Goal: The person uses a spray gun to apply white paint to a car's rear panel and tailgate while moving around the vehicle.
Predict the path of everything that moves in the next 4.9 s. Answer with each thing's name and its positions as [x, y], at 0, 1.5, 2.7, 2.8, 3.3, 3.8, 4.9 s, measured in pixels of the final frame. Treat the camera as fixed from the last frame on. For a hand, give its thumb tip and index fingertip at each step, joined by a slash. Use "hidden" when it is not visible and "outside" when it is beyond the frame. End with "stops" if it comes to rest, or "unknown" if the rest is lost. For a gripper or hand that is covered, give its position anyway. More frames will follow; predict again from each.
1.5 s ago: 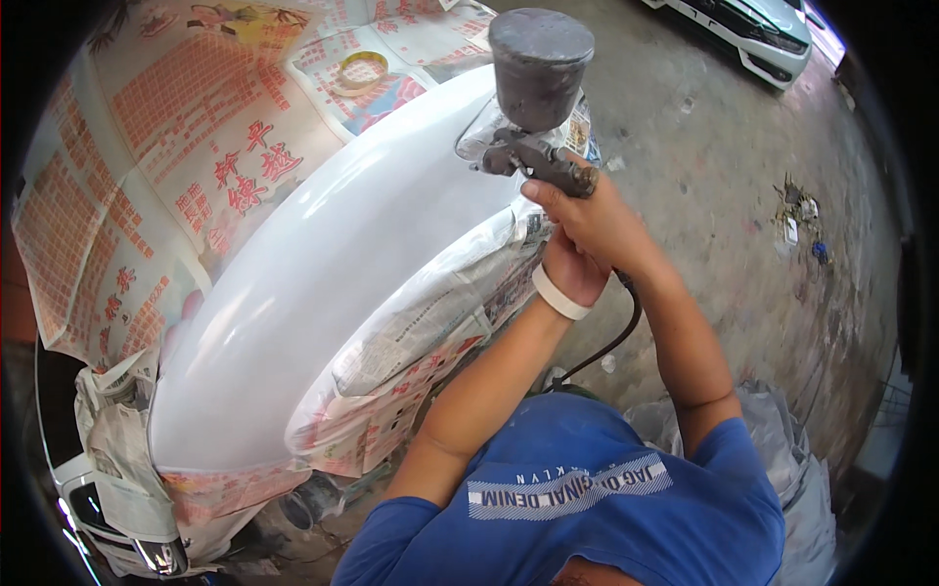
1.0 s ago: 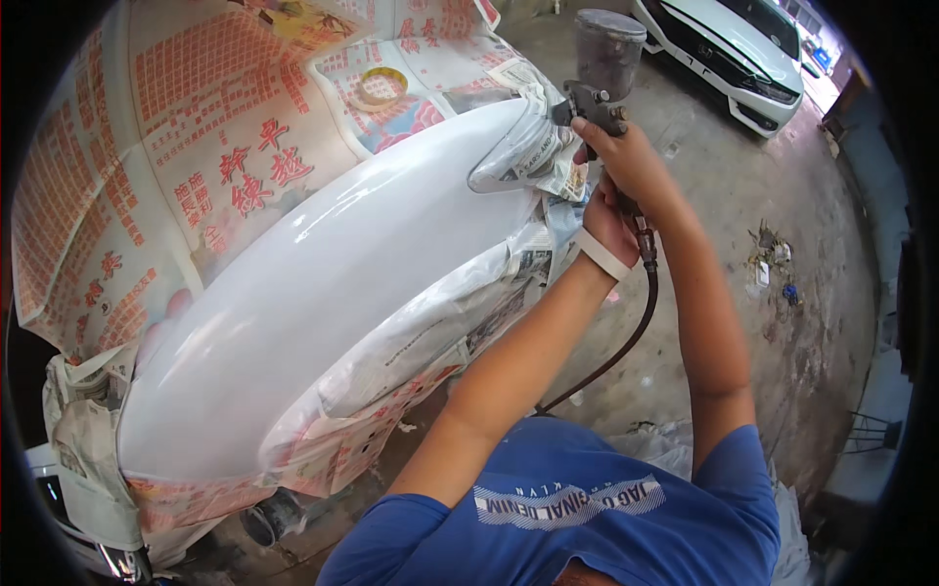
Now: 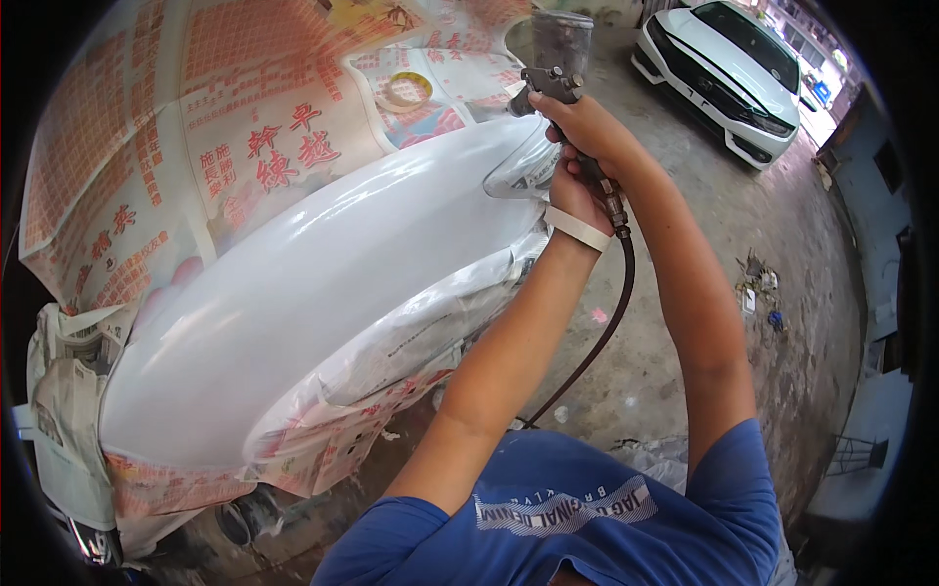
metal spray gun with paint cup: [558, 85] [323, 138] [98, 353] [93, 357] [95, 359] [149, 404] [297, 396]
dark red air hose: [607, 334] [504, 447] [256, 564] [246, 566] [241, 572] outside [415, 510]
round paint cup lid: [563, 18] hidden hidden hidden hidden [53, 322] [263, 309]
left hand: [562, 142]/[585, 141] [392, 224]/[395, 199] [174, 406]/[170, 373] [170, 417]/[171, 371] [173, 412]/[175, 396] [246, 447]/[243, 445] [364, 452]/[392, 433]
right hand: [532, 97]/[540, 119] [293, 186]/[328, 188] [97, 411]/[129, 391] [93, 418]/[122, 397] [101, 422]/[123, 395] [147, 474]/[180, 484] [314, 450]/[315, 428]

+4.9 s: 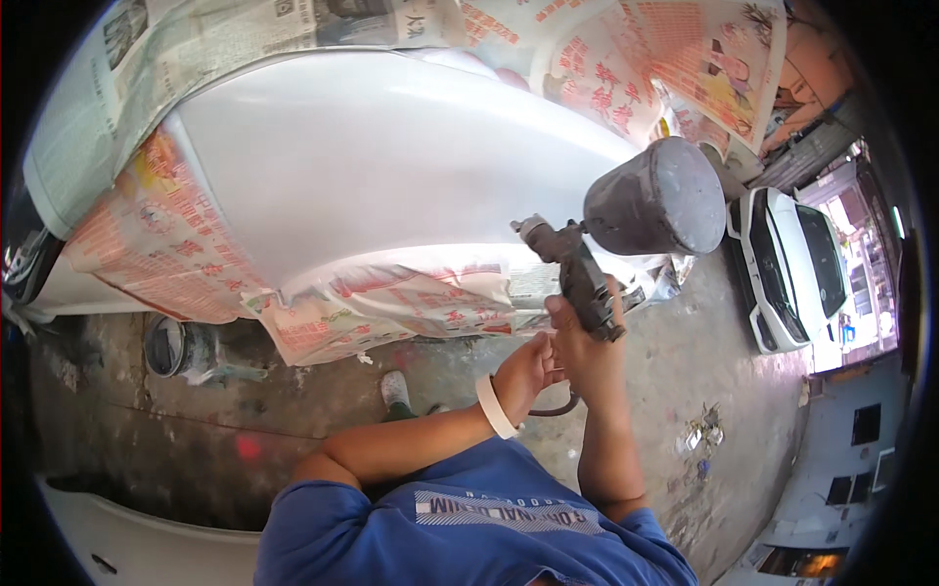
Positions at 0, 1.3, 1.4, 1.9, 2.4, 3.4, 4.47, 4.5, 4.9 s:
metal spray gun with paint cup: [594, 252] [728, 425] [721, 410] [498, 357] [308, 411] [140, 470] [66, 429] [75, 419] [80, 395]
dark red air hose: [555, 412] [637, 466] [631, 457] [493, 418] [193, 468] [122, 484] [59, 438] [59, 438] [65, 424]
round paint cup lid: [688, 196] [780, 385] [774, 365] [531, 315] [269, 402] [86, 476] [49, 426] [67, 411] [73, 381]
left hand: [548, 336]/[577, 334] [617, 476]/[624, 472] [619, 463]/[625, 459] [480, 444]/[474, 439] [282, 431]/[269, 388] [88, 490]/[83, 451] [61, 440]/[51, 424] [59, 444]/[50, 428] [51, 450]/[60, 452]
right hand: [551, 304]/[570, 286] [732, 469]/[686, 457] [729, 453]/[683, 444] [502, 407]/[487, 378] [339, 432]/[324, 411] [158, 489]/[147, 474] [87, 445]/[88, 436] [85, 442]/[86, 432] [85, 415]/[88, 405]

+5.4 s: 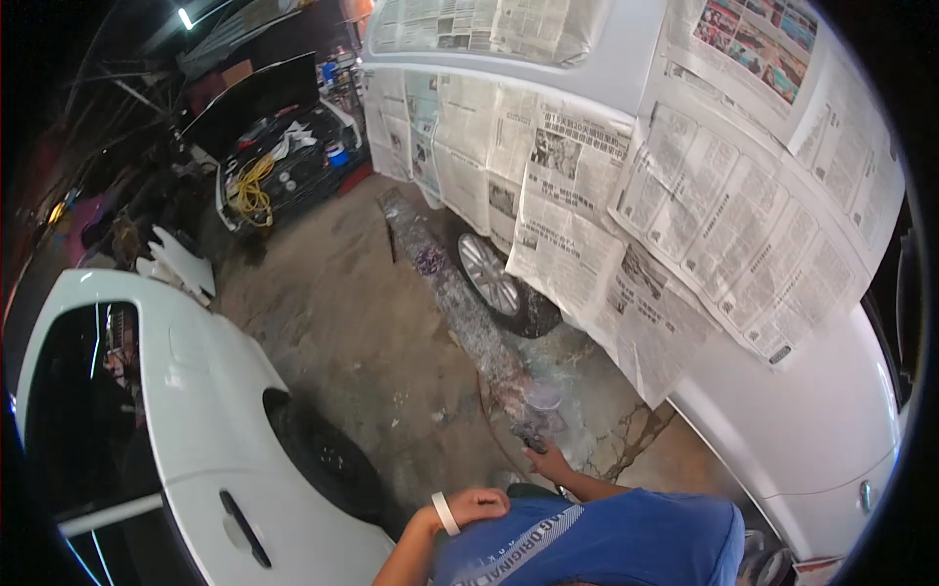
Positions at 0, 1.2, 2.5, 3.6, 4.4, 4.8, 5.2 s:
metal spray gun with paint cup: [534, 418] [420, 275] [374, 217] [374, 129] [419, 108] [441, 79] [423, 70]
dark red air hose: [489, 418] [397, 340] hidden [354, 148] [390, 119] [410, 90] [404, 78]
round paint cup lid: [543, 393] [438, 256] [382, 203] [383, 122] [424, 106] [446, 78] [419, 64]
left hand: [504, 510]/[504, 516] [354, 337]/[359, 343] [294, 265]/[296, 270] [318, 194]/[317, 197] [371, 137]/[370, 141] [392, 125]/[390, 128] [427, 110]/[425, 112]
right hand: [523, 453]/[531, 439] [397, 288]/[407, 296] [363, 225]/[372, 224] [363, 134]/[367, 137] [411, 108]/[415, 113] [433, 79]/[436, 83] [423, 70]/[424, 75]

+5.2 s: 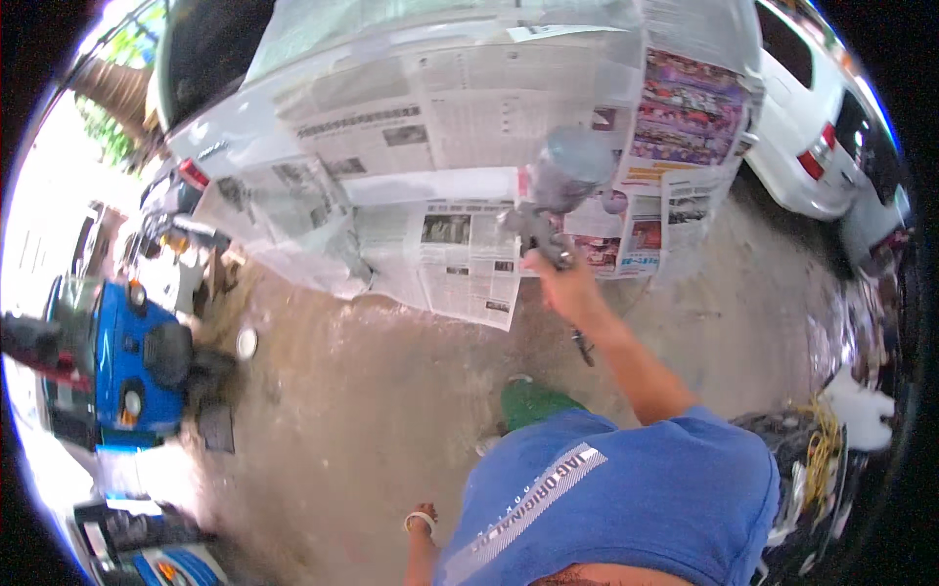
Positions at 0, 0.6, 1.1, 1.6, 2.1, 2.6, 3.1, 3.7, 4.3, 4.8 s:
metal spray gun with paint cup: [546, 212] [654, 115] [646, 106] [662, 105] [530, 71] [400, 28] [360, 30] [425, 109] [453, 224] [430, 218]
dark red air hose: [585, 352] [628, 284] [629, 268] [632, 259] [536, 237] [435, 200] [402, 185] [396, 274] [442, 325] [425, 315]
round paint cup lid: [580, 155] [694, 73] [685, 65] [706, 64] outside outside outside [449, 34] [476, 194] [449, 191]
left hand: [432, 495]/[438, 497] [421, 404]/[421, 406] [420, 386]/[420, 390] [420, 387]/[421, 395] [406, 379]/[406, 383] [374, 390]/[375, 388] [385, 386]/[386, 386] [377, 384]/[376, 385] [360, 403]/[360, 401] [354, 417]/[353, 414]
right hand: [527, 258]/[535, 247] [627, 136]/[643, 138] [621, 126]/[633, 127] [635, 121]/[657, 122] [504, 104]/[512, 107] [370, 61]/[408, 58] [337, 62]/[373, 61] [392, 150]/[406, 163] [430, 248]/[447, 241] [410, 241]/[429, 235]

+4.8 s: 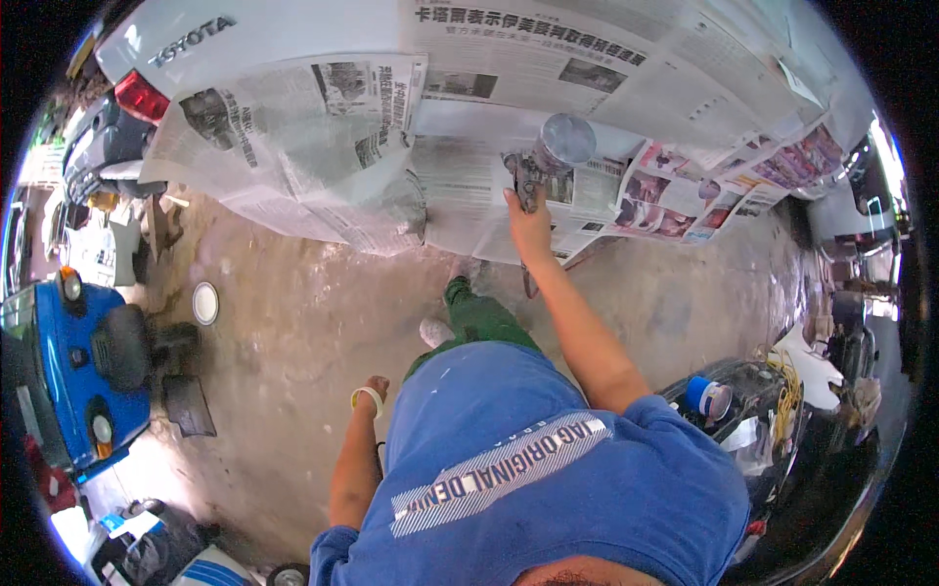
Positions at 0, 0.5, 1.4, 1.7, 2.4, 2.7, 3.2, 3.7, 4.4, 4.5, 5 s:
metal spray gun with paint cup: [537, 166] [477, 156] [573, 180] [571, 170] [495, 146] [503, 154] [578, 173] [569, 177] [547, 177] [519, 175] [486, 175]
dark red air hose: [528, 287] [499, 277] [533, 299] [536, 295] [517, 279] [522, 280] [542, 291] [552, 297] [535, 297] [527, 297] [575, 280]
round paint cup lid: [569, 139] [508, 118] [617, 160] [618, 146] [525, 104] [536, 114] [626, 152] [602, 154] [583, 146] [552, 143] [511, 134]
left hand: [390, 390]/[385, 384] [388, 381]/[386, 379] [388, 367]/[384, 363] [388, 367]/[384, 367] [391, 372]/[387, 374] [394, 380]/[388, 377] [393, 371]/[388, 368] [386, 379]/[387, 376] [384, 378]/[386, 373] [385, 382]/[384, 377] [384, 392]/[381, 387]
right hand: [510, 192]/[528, 185] [456, 192]/[468, 180] [537, 198]/[549, 194] [536, 191]/[550, 184] [471, 185]/[489, 173] [473, 193]/[487, 183] [540, 193]/[553, 187] [539, 205]/[553, 196] [520, 205]/[534, 190] [495, 209]/[510, 190] [464, 213]/[480, 200]

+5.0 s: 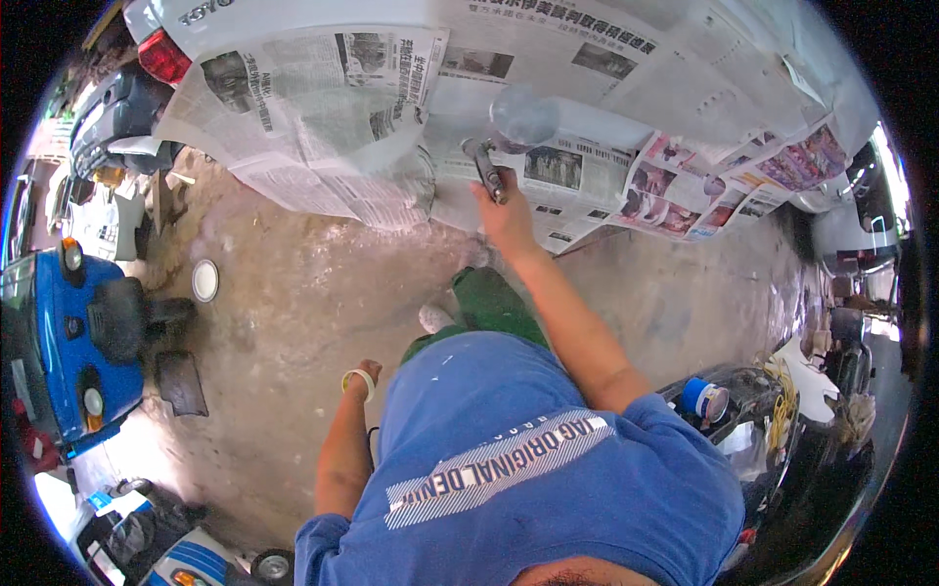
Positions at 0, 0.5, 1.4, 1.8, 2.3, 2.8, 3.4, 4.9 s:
metal spray gun with paint cup: [497, 152] [598, 201] [696, 399] [666, 391] [636, 394] [649, 389] [667, 358] [584, 237]
dark red air hose: [580, 262] [625, 249] [691, 329] [668, 322] [641, 331] [656, 320] [698, 291] [639, 265]
round paint cup lid: [524, 114] [638, 188] [716, 413] [677, 403] [645, 404] [657, 397] [681, 349] [608, 221]
left hand: [379, 374]/[376, 370] [384, 357]/[388, 353] [623, 345]/[601, 317] [622, 356]/[616, 335] [628, 343]/[623, 324] [623, 342]/[617, 324] [583, 357]/[566, 346] [440, 346]/[434, 345]
right hand: [474, 187]/[490, 177] [563, 220]/[582, 206] [680, 402]/[682, 397] [659, 393]/[656, 394] [630, 392]/[626, 394] [642, 390]/[639, 395] [658, 377]/[663, 360] [564, 258]/[568, 241]

